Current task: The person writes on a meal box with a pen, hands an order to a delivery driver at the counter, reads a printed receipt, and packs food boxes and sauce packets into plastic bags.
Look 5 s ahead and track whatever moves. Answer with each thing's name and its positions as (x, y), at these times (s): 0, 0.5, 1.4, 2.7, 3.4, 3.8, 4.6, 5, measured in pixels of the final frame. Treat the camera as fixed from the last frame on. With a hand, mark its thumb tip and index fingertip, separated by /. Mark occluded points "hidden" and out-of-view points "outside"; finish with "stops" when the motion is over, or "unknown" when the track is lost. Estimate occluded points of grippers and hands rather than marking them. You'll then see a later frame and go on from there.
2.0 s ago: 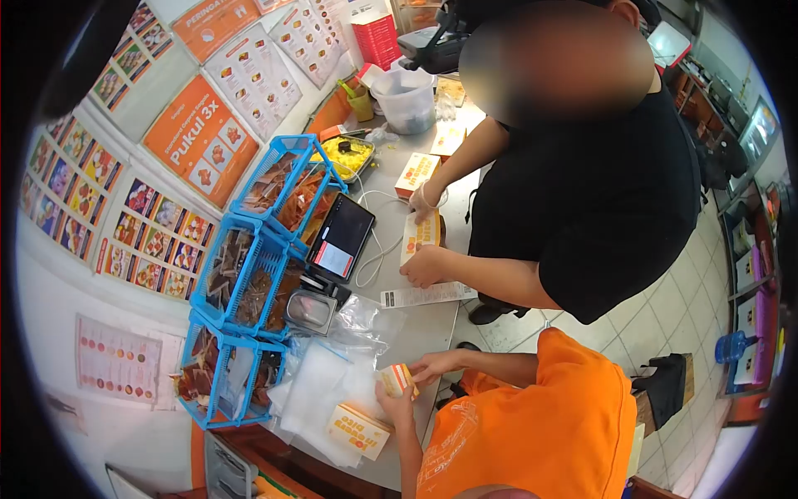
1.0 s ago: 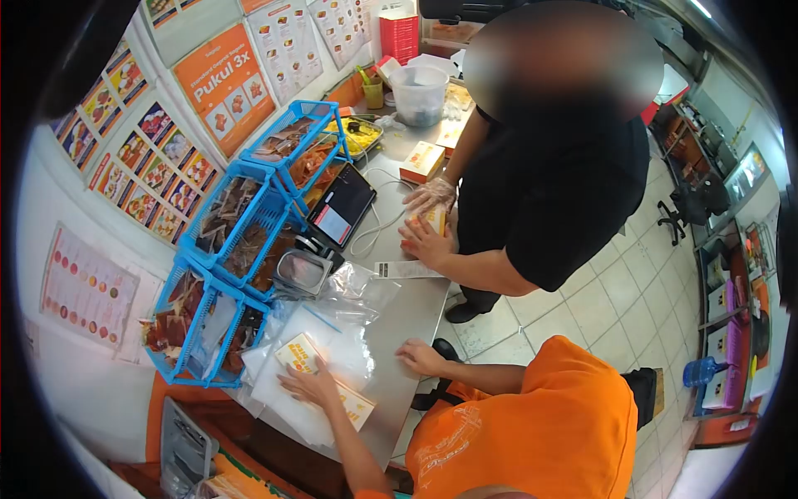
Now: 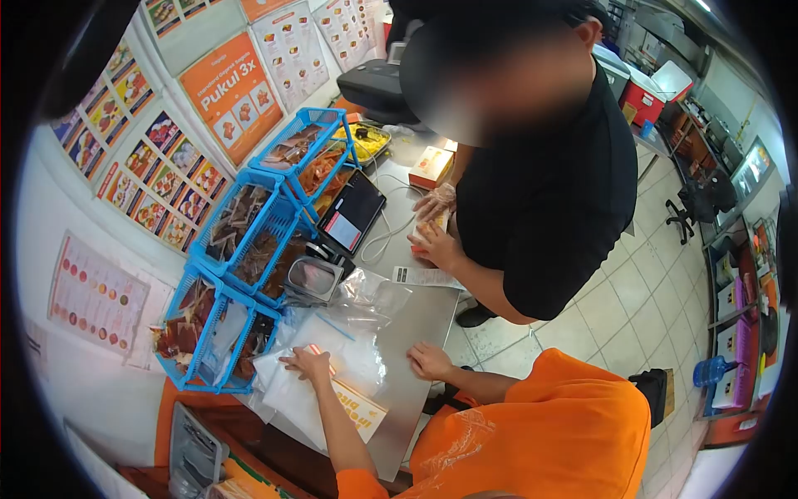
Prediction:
small square meal box: (312, 357) (310, 359) (305, 375) (309, 369) stops
large meal box with orange sides: (431, 167) (431, 167) (431, 167) (431, 167) (431, 177) (423, 174) (397, 327) (403, 328)
left hand: (327, 356)/(297, 349) (325, 361)/(300, 348) (325, 361)/(308, 347) (344, 357)/(330, 358) (406, 207)/(400, 206) (391, 214)/(386, 214) (380, 344)/(366, 342) (405, 338)/(388, 327)
right hand: (412, 362)/(410, 356) (412, 362)/(410, 356) (411, 360)/(408, 353) (436, 307)/(429, 307) (419, 157)/(457, 155) (406, 164)/(437, 147) (421, 340)/(373, 347) (336, 251)/(339, 251)

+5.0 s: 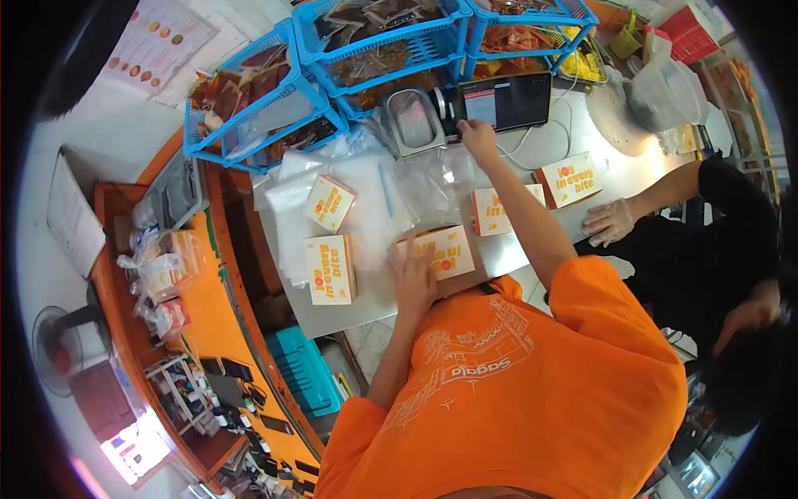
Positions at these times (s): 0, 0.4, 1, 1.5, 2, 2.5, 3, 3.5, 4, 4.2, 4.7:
large meal box with orange sides: (439, 254) (440, 248) (439, 249) (437, 251) (437, 279) (436, 281) (437, 279) (438, 279) (433, 278) (433, 279) (427, 271)
left hand: (432, 268)/(428, 246) (444, 258)/(434, 237) (442, 260)/(434, 240) (428, 239)/(423, 231) (429, 259)/(427, 254) (428, 260)/(427, 253) (428, 261)/(429, 254) (429, 259)/(428, 254) (430, 267)/(420, 256) (422, 268)/(410, 245) (381, 272)/(378, 262)
right hand: (457, 124)/(461, 126) (448, 128)/(455, 134) (448, 145)/(453, 154) (459, 145)/(466, 153) (446, 262)/(443, 256) (443, 267)/(439, 259) (443, 261)/(434, 253) (443, 258)/(442, 248) (432, 253)/(435, 248) (465, 132)/(469, 138) (450, 128)/(454, 135)

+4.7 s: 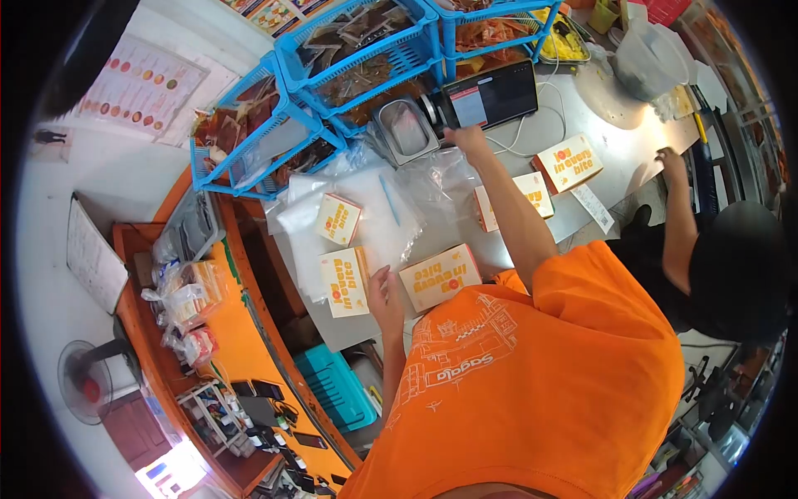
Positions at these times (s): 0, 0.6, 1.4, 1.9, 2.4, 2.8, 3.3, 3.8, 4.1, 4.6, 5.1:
long printed receipt: (592, 207) (592, 207) (592, 207) (587, 204) (591, 207) (596, 210) (591, 210) (584, 212) (584, 223) (575, 258) (567, 237)
left hand: (392, 278)/(388, 269) (376, 286)/(375, 279) (561, 201)/(560, 188) (579, 182)/(580, 169) (579, 182)/(582, 170) (579, 184)/(581, 173) (577, 184)/(581, 172) (585, 186)/(585, 169) (598, 217)/(592, 223) (578, 237)/(578, 231) (577, 250)/(582, 230)
right hand: (442, 130)/(447, 137) (443, 146)/(450, 151) (613, 167)/(611, 161) (584, 176)/(592, 178) (582, 178)/(592, 181) (580, 182)/(591, 186) (581, 183)/(590, 186) (606, 215)/(608, 220) (606, 242)/(605, 248) (612, 257)/(595, 254) (602, 254)/(583, 242)

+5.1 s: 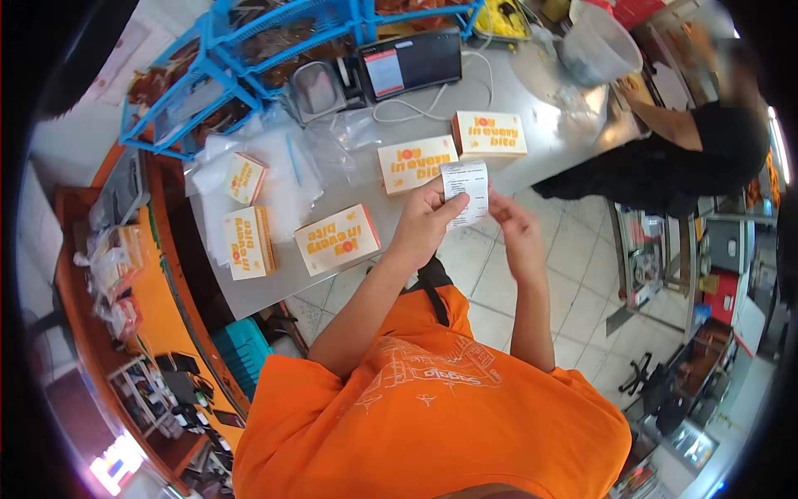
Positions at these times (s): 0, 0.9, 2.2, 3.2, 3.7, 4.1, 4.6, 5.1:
long printed receipt: (465, 193) (335, 203) (298, 197) (300, 192) (298, 197) (296, 201) (296, 197) (310, 172)
left hand: (466, 198)/(476, 180) (263, 85)/(335, 49) (211, 89)/(260, 51) (193, 103)/(229, 68) (193, 106)/(227, 71) (191, 110)/(225, 74) (188, 107)/(224, 71) (209, 127)/(230, 111)
right hand: (503, 210)/(482, 198) (426, 260)/(421, 258) (412, 254)/(417, 252) (411, 248)/(416, 246) (410, 250)/(415, 248) (409, 253)/(414, 250) (410, 250)/(415, 248) (422, 205)/(422, 200)

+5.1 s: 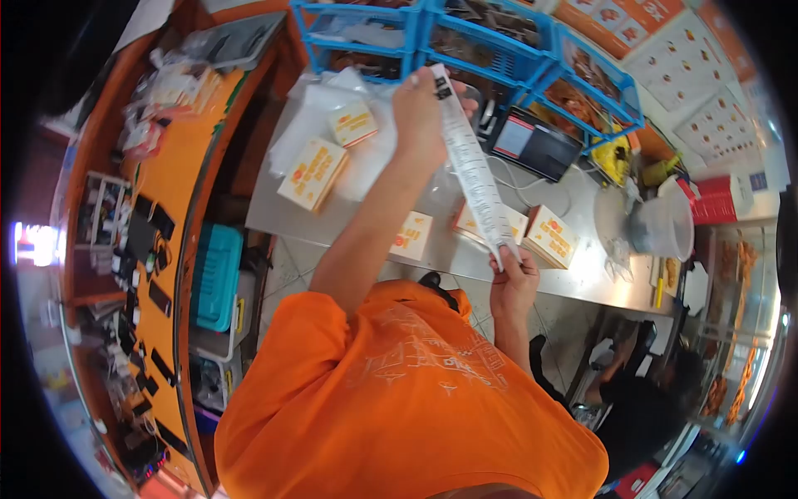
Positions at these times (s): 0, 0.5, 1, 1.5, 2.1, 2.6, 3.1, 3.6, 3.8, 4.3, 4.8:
large meal box with orange sides: (409, 235) (409, 235) (388, 230) (384, 229) (369, 225) (369, 225) (369, 225) (369, 225) hidden hidden hidden
large meal box with green side: (490, 225) (490, 225) (490, 225) (490, 225) (490, 225) (495, 223) (416, 211) (387, 223) (382, 226) (376, 220) (376, 220)
long printed receipt: (474, 168) (441, 186) (409, 170) stops
large clear plastic bag: hidden hidden hidden hidden hidden hidden hidden hidden hidden (379, 154) (374, 132)
left hand: (427, 70)/(449, 77) (402, 145)/(388, 137) (346, 231)/(340, 224) (345, 236)/(341, 228) (340, 235)/(330, 228) (480, 223)/(469, 201) (397, 214)/(379, 202) (358, 260)/(363, 266) (354, 240)/(361, 243) (319, 220)/(323, 218) (357, 136)/(353, 102)
right hand: (505, 250)/(508, 247) (477, 240)/(479, 235) (447, 230)/(446, 229) (432, 247)/(430, 243) (472, 254)/(473, 255) (506, 238)/(514, 250) (444, 245)/(451, 238) (365, 193)/(355, 184) (362, 201)/(356, 191) (402, 175)/(397, 173) (359, 163)/(359, 161)

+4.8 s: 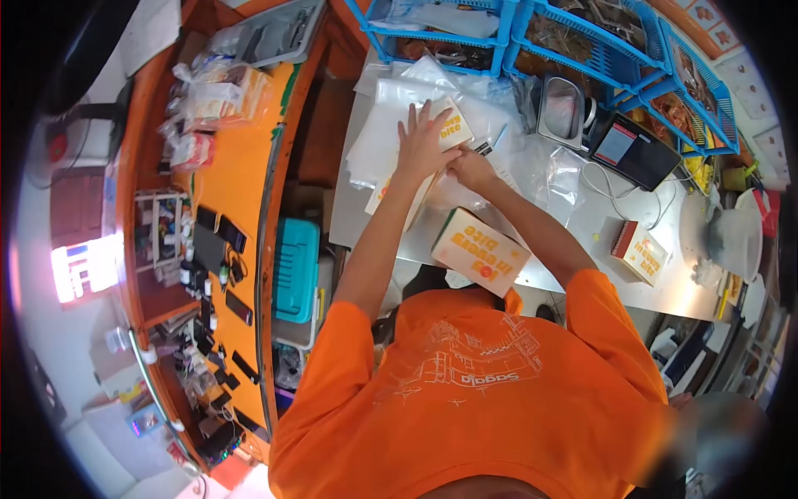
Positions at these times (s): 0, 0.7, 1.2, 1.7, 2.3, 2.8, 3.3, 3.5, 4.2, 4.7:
small square meal box: (450, 125) (433, 88) (437, 105) (427, 117) stops
large clear plastic bag: (468, 137) (456, 120) (514, 26) (694, 103) (746, 241) (734, 369) (742, 368) (689, 321) (644, 303) (494, 372)
left hand: (453, 150)/(444, 110) (433, 112)/(417, 70) (444, 126)/(426, 81) (541, 92)/(579, 136) (571, 132)/(660, 166) (625, 211)/(692, 249) (678, 336)/(708, 297) (677, 280)/(711, 253) (588, 300)/(589, 290) (477, 368)/(482, 367)
right hand: (452, 173)/(452, 170) (491, 80)/(492, 79) outside unknown

